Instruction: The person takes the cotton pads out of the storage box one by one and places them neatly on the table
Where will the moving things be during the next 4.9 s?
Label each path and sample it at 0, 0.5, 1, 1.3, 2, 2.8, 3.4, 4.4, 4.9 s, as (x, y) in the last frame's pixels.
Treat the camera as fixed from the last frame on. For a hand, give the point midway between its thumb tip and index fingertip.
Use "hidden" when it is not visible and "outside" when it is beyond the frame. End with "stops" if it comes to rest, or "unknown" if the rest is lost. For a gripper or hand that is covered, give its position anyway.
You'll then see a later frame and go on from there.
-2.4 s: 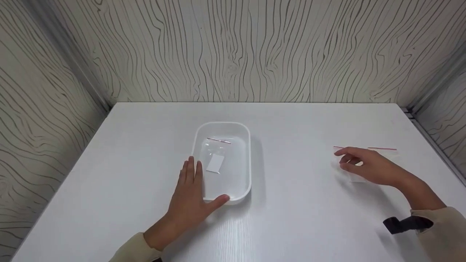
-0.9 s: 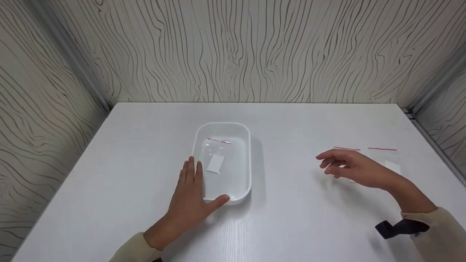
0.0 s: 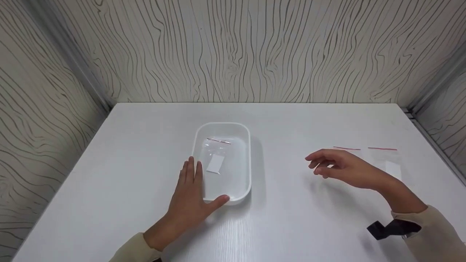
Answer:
right hand: (317, 173) (313, 174) (307, 175) (304, 175) (290, 175) (281, 169) (273, 167) (258, 164) (250, 162)

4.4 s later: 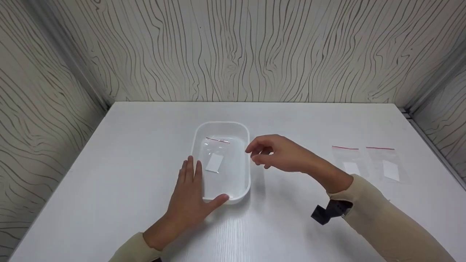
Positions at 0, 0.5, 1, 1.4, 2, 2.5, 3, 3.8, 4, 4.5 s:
right hand: (257, 163) (249, 161) (243, 159) (237, 154) (227, 149) (221, 146) (220, 146) (225, 148) stops

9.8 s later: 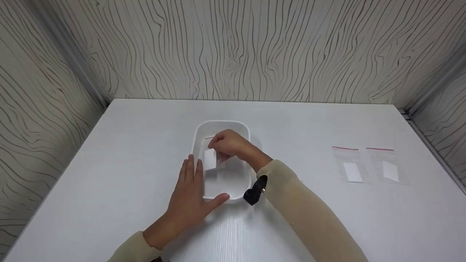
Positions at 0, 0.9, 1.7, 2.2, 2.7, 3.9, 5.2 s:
clear zip bag with cotton pad: (214, 154) (217, 149) (226, 147) (233, 147) (237, 148) (256, 147) (288, 151)
right hand: (218, 154) (221, 150) (231, 146) (239, 147) (244, 148) (264, 149) (295, 153)

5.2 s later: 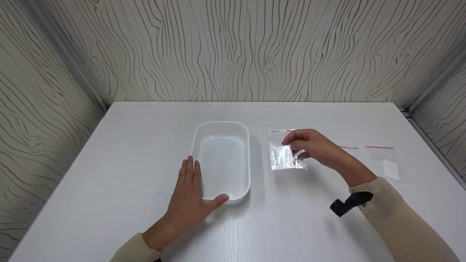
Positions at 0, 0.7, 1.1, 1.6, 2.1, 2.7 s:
clear zip bag with cotton pad: (287, 151) (302, 152) (310, 158) (319, 162) stops
right hand: (294, 153) (309, 155) (316, 159) (324, 163) stops

